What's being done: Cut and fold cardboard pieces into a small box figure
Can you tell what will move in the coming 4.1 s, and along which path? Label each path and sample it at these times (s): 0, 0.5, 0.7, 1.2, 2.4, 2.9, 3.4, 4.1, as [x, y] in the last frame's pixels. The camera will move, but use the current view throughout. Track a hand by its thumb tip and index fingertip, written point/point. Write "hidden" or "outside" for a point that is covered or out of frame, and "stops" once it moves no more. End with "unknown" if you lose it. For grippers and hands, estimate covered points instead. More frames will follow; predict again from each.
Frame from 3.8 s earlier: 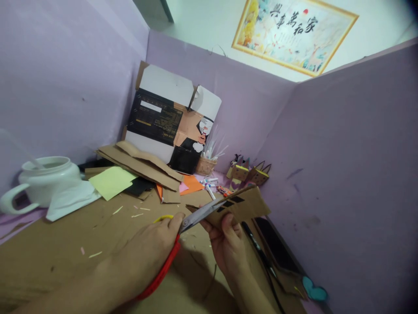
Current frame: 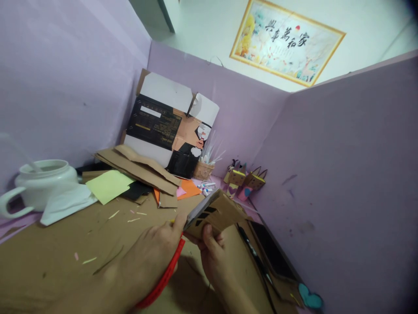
red and yellow scissors: [184, 230] [183, 230] [183, 223] [163, 208] [163, 222] [164, 230] [167, 230] [169, 229]
creased cardboard strip with black stripes: [216, 215] [215, 215] [214, 214] [212, 214] [204, 219] [214, 217] [215, 218] [218, 219]
left hand: [164, 247]/[185, 224] [166, 251]/[182, 240] [173, 234]/[187, 225] [177, 223]/[171, 204] [161, 222]/[173, 206] [148, 233]/[172, 212] [144, 235]/[173, 213] [157, 238]/[176, 216]
right hand: [207, 225]/[204, 214] [207, 225]/[204, 213] [208, 221]/[205, 210] [212, 215]/[201, 212] [223, 211]/[220, 201] [223, 214]/[221, 200] [221, 215]/[219, 203] [226, 218]/[229, 205]

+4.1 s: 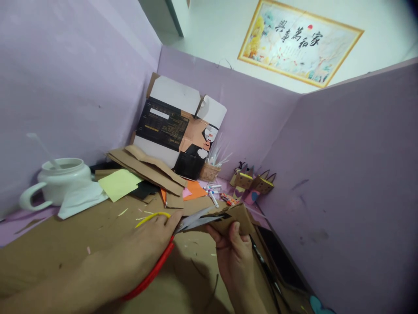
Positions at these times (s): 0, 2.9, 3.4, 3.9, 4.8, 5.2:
red and yellow scissors: [176, 229] hidden hidden [184, 226] [189, 231] [191, 231]
creased cardboard strip with black stripes: [225, 222] [218, 221] [231, 216] [219, 221] stops
right hand: [234, 220]/[238, 207] [234, 217]/[232, 212] [250, 213]/[249, 205] [225, 221]/[226, 206] [220, 224]/[222, 208] [222, 224]/[225, 211]

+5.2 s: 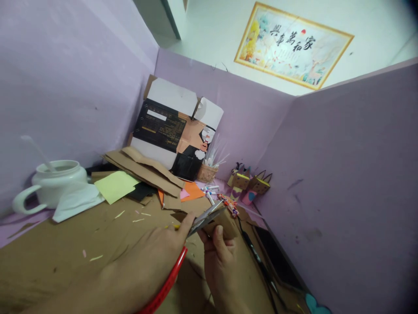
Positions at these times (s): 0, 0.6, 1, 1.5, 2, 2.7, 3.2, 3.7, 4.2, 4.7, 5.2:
red and yellow scissors: [188, 233] [189, 233] [188, 235] [185, 225] [173, 214] [178, 221] [174, 195] [184, 215] [176, 237] [184, 237] [186, 236]
creased cardboard strip with black stripes: [214, 224] [215, 226] [215, 227] [212, 221] [205, 227] [208, 263] [232, 208] [232, 210] [257, 214] [256, 214] [253, 214]
left hand: [164, 250]/[190, 216] [157, 254]/[191, 213] [156, 255]/[190, 220] [173, 237]/[191, 212] [173, 221]/[179, 214] [184, 225]/[194, 217] [189, 212]/[187, 197] [200, 224]/[197, 211] [159, 250]/[179, 218] [167, 249]/[186, 220] [166, 245]/[186, 228]
right hand: [218, 224]/[221, 212] [218, 226]/[220, 214] [216, 227]/[218, 213] [218, 220]/[217, 213] [221, 215]/[221, 209] [202, 243]/[203, 251] [204, 235]/[192, 232] [216, 224]/[216, 214] [233, 227]/[236, 224] [227, 232]/[234, 231] [225, 230]/[229, 224]

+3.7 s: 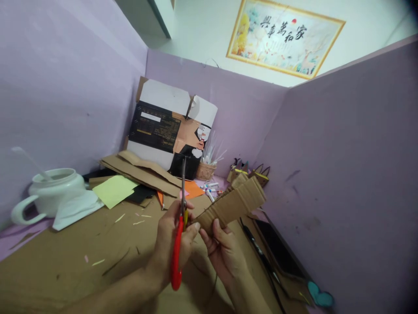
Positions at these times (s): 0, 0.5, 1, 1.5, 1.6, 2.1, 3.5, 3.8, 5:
red and yellow scissors: [182, 214] [176, 236] [183, 236] [185, 234] [185, 234] [184, 236] [185, 231] [186, 232] [140, 202]
creased cardboard strip with black stripes: [229, 206] [253, 208] [252, 208] [249, 208] [249, 208] [248, 209] [243, 210] [246, 210] [204, 266]
left hand: [198, 222]/[194, 209] [160, 250]/[178, 218] [168, 249]/[185, 219] [166, 245]/[186, 227] [167, 243]/[185, 227] [166, 243]/[182, 234] [168, 236]/[180, 233] [167, 239]/[181, 236] [138, 208]/[143, 195]
right hand: [214, 220]/[214, 211] [230, 223]/[233, 219] [225, 228]/[232, 226] [222, 226]/[226, 219] [222, 225]/[226, 219] [222, 223]/[226, 216] [217, 225]/[222, 219] [217, 227]/[222, 222] [205, 234]/[201, 225]

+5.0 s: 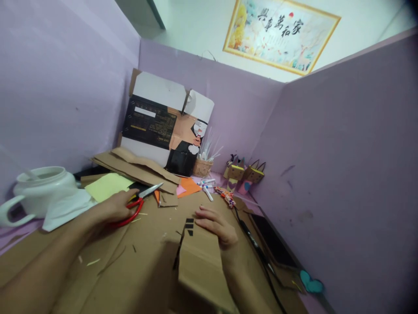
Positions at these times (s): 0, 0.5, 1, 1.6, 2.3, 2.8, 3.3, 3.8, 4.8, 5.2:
creased cardboard strip with black stripes: [201, 262] [188, 250] [190, 255] [192, 233] [188, 229] [190, 242] [196, 255] [196, 263] [193, 248] [197, 250]
flat cardboard piece with round print: [168, 200] [168, 200] [168, 200] [168, 200] [168, 200] [167, 216] [163, 213] stops
left hand: [133, 206]/[138, 192] [199, 230]/[199, 222] [204, 236]/[204, 226] [191, 210]/[207, 228] [188, 209]/[202, 223] [170, 205]/[170, 199] [183, 237]/[188, 231] [180, 242]/[186, 241] [182, 239]/[186, 239] [183, 247]/[187, 244]
right hand: [202, 230]/[198, 222] [211, 215]/[213, 198] [199, 213]/[187, 212] [213, 201]/[199, 201] [204, 215]/[211, 200] [201, 228]/[200, 222] [200, 240]/[200, 234] [206, 243]/[201, 239] [205, 260]/[198, 255] [200, 252]/[208, 221]

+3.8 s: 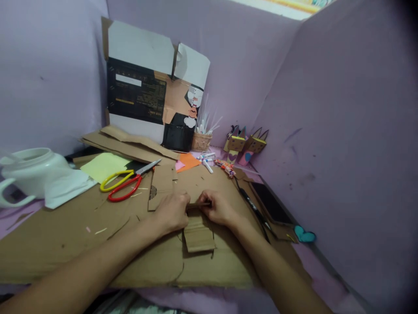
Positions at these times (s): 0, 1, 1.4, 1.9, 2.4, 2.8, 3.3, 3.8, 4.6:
creased cardboard strip with black stripes: [198, 227] [194, 215] [197, 216] [196, 215] [205, 207] [197, 205] [193, 210] [195, 218] [195, 218]
left hand: [182, 211]/[187, 210] [183, 209]/[187, 209] [184, 215]/[188, 212] [178, 205]/[191, 199] [165, 188]/[171, 182] [197, 219]/[198, 193] [190, 203]/[197, 196] [184, 203]/[188, 203] [179, 238]/[193, 241]
right hand: [206, 210]/[201, 207] [205, 224]/[198, 220] [200, 217]/[207, 191] [200, 217]/[200, 206] [213, 202]/[209, 197] [209, 214]/[206, 207] [203, 217]/[208, 192] [212, 207]/[208, 209] [214, 239]/[197, 237]

